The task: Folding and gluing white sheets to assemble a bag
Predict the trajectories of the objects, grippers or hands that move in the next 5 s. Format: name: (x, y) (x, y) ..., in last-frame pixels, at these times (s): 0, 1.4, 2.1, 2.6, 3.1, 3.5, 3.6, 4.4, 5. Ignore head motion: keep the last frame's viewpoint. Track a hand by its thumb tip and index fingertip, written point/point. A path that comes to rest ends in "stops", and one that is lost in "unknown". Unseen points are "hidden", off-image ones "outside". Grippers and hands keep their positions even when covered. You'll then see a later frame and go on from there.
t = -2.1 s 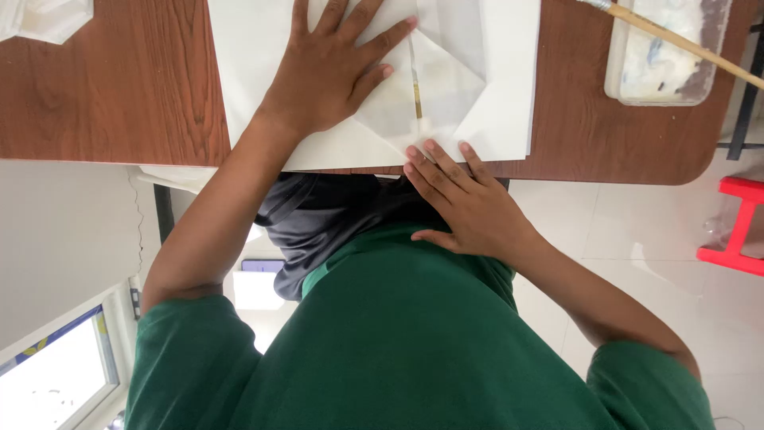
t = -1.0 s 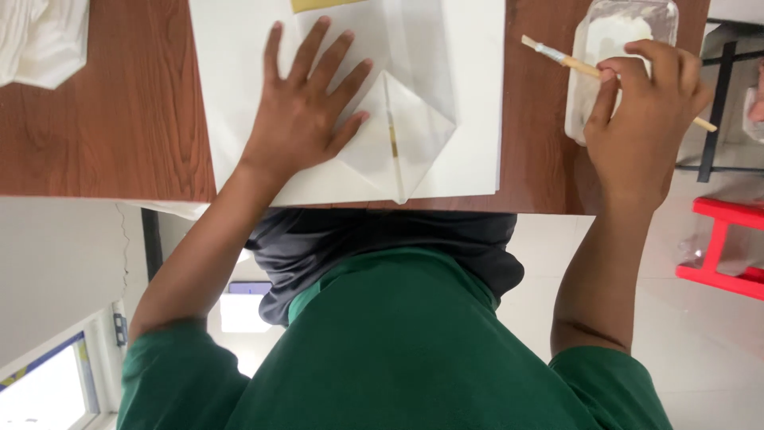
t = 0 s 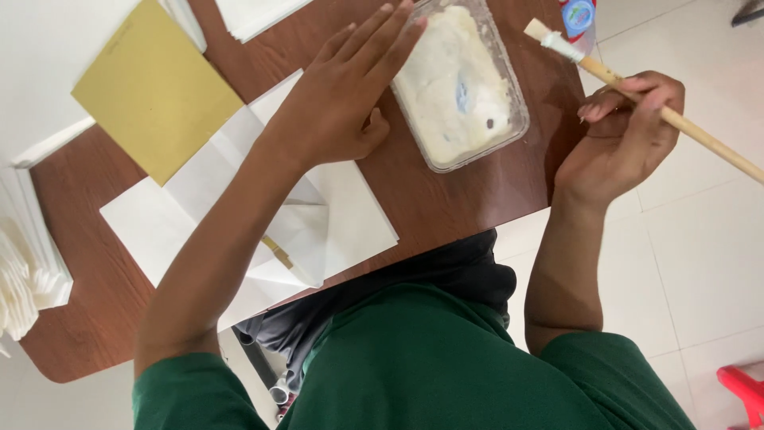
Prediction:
wooden-handled glue brush: (663, 112) (599, 190) (543, 247) (551, 190) (606, 165) (656, 243) (648, 247) (287, 186) (321, 256)
clear plastic tub of white glue: (454, 81) (454, 141) (445, 141) (440, 140) (437, 137) (442, 121) stops
left hand: (364, 109)/(420, 25) (457, 218)/(409, 166) (458, 222)/(389, 176) (460, 227)/(387, 174) (451, 226)/(391, 146) (308, 255)/(271, 241) (230, 241)/(198, 245) (244, 197)/(236, 196) (223, 213)/(224, 208)
right hand: (664, 92)/(626, 95) (562, 174)/(555, 165) (475, 200)/(468, 194) (507, 182)/(488, 184) (615, 156)/(592, 164) (669, 263)/(633, 236) (663, 270)/(632, 234) (248, 206)/(268, 186) (293, 268)/(309, 243)

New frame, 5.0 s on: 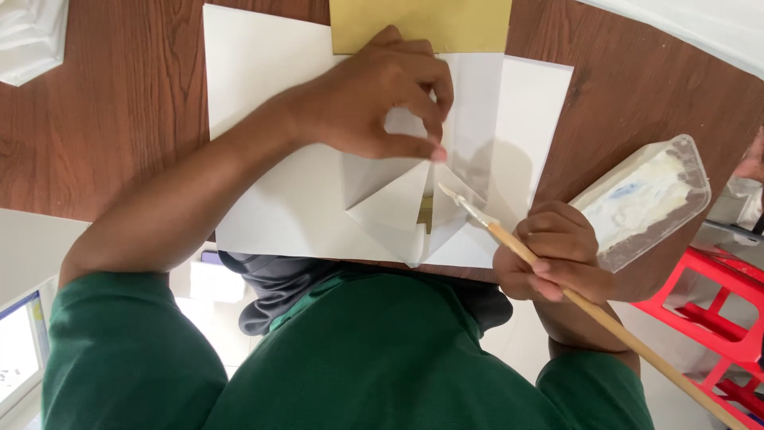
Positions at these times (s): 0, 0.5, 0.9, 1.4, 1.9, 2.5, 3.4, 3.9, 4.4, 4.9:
wooden-handled glue brush: (561, 287) (508, 284) (505, 286) (558, 205) (490, 286) (533, 274) (563, 262) (534, 271) (517, 277) (566, 278)
left hand: (445, 162)/(432, 151) (447, 147)/(422, 136) (448, 146)/(424, 136) (446, 148)/(425, 136) (445, 143)/(424, 134) (446, 143)/(425, 134) (443, 138)/(424, 130) stops
right hand: (552, 292)/(550, 266) (466, 259)/(474, 240) (446, 240)/(456, 229) (495, 191)/(483, 191) (443, 239)/(461, 231) (460, 238)/(457, 226) (514, 234)/(504, 217) (482, 226)/(480, 219) (474, 235)/(475, 220) (530, 261)/(516, 237)

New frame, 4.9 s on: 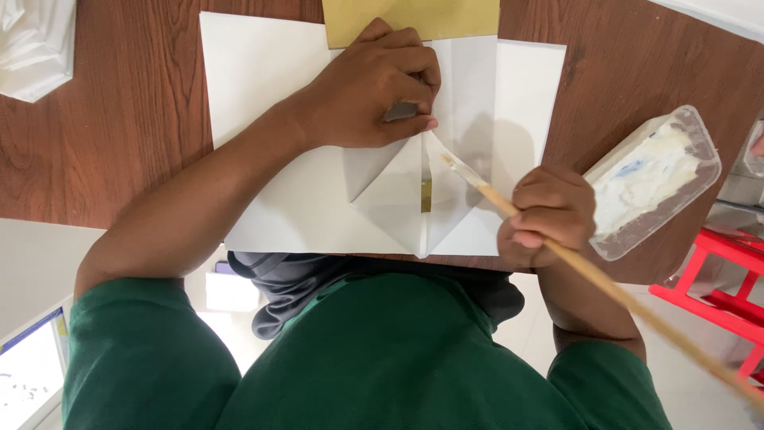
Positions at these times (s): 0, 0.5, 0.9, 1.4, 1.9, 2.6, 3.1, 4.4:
wooden-handled glue brush: (567, 254) (584, 159) (583, 139) (604, 160) (600, 157) (563, 171) (613, 212) (621, 220)
left hand: (435, 121)/(412, 119) (440, 129)/(414, 122) (431, 120)/(413, 120) (429, 117)/(413, 120) (429, 116)/(413, 121) (435, 119)/(406, 121) (410, 93)/(397, 105) (622, 173)/(647, 187)
right hand: (528, 239)/(515, 218) (520, 145)/(520, 149) (541, 137)/(529, 147) (564, 154)/(555, 154) (548, 139)/(542, 141) (497, 139)/(500, 139) (582, 200)/(589, 181) (706, 255)/(709, 265)

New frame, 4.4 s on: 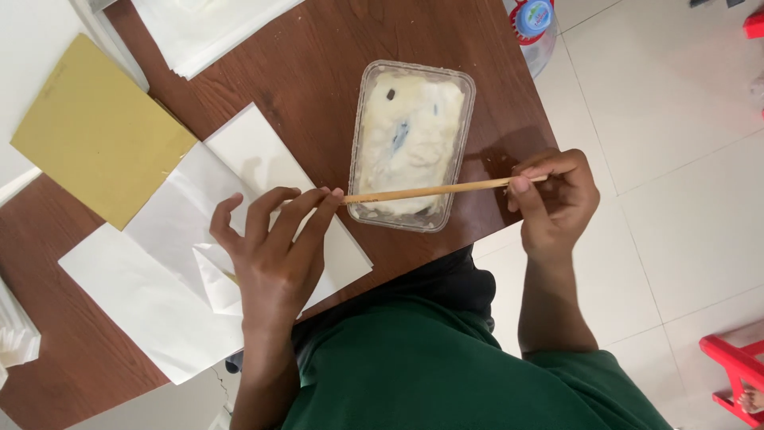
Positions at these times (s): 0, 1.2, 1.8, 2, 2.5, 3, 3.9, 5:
wooden-handled glue brush: (418, 192) (407, 150) stops
folded white paper bag: (212, 233) (212, 233) (218, 249) (223, 248) (227, 245) (227, 246) (215, 254) (226, 248)
left hand: (308, 195)/(334, 192) (201, 301)/(173, 304) (207, 292)/(198, 294) (196, 292)/(196, 296) (194, 291)/(193, 292) (193, 291)/(191, 293) (183, 326)/(166, 283) (218, 250)/(224, 258)
right hand: (517, 172)/(531, 178) (459, 252)/(484, 237) (241, 264)/(222, 249) (237, 263)/(234, 254) (240, 245)/(246, 249) (242, 248)/(247, 251) (241, 256)/(252, 254) (246, 255)/(256, 254)

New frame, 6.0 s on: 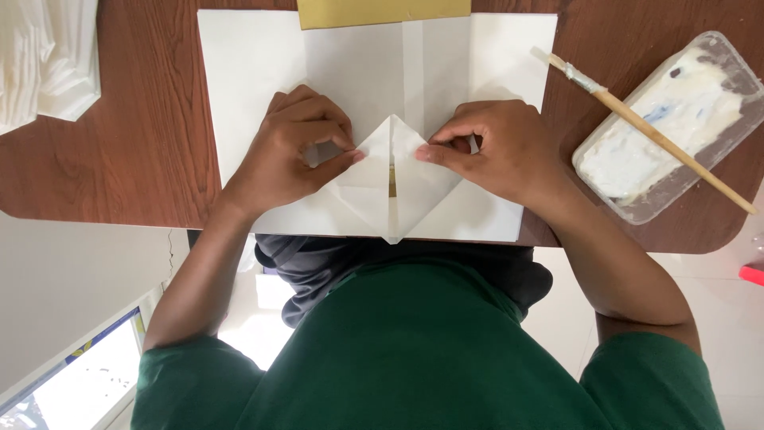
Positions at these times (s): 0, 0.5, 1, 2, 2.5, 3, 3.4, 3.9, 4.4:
left hand: (365, 154)/(346, 157) (362, 151)/(351, 154) (366, 151)/(339, 157) (364, 152)/(354, 158) (348, 153)/(354, 151) (369, 153)/(350, 155) (362, 147)/(353, 155) (368, 154)/(353, 154) (381, 171)/(344, 156)
right hand: (416, 153)/(434, 155) (421, 154)/(434, 150) (424, 142)/(437, 147) (419, 155)/(429, 152) (418, 161)/(409, 173) (423, 156)/(413, 146) (412, 160)/(410, 139) (408, 167)/(410, 142) (398, 175)/(407, 148)

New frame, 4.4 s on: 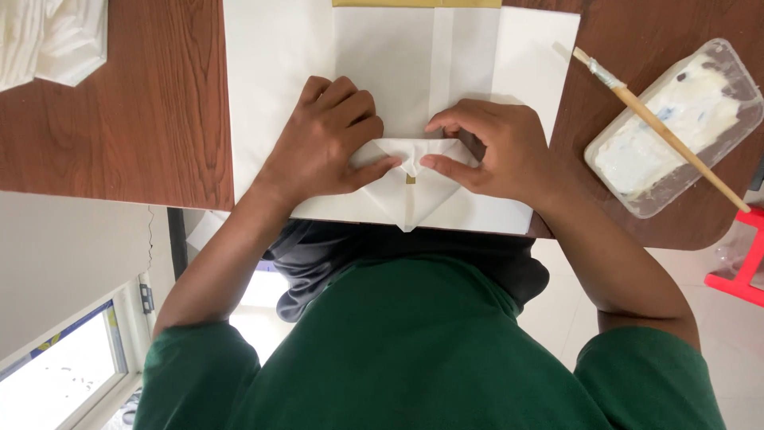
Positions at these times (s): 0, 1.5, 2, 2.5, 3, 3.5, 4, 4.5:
left hand: (404, 155)/(367, 138) (382, 158)/(390, 166) (374, 209)/(404, 183) (377, 219)/(404, 193) (371, 220)/(390, 193) (395, 208)/(392, 130) (397, 211)/(409, 141) (372, 183)/(390, 160)
right hand: (420, 160)/(432, 133) (414, 270)/(403, 219) (414, 215)/(416, 158) (427, 226)/(405, 194) (429, 221)/(420, 190) (419, 208)/(396, 179) (418, 212)/(413, 215) (418, 207)/(424, 214)

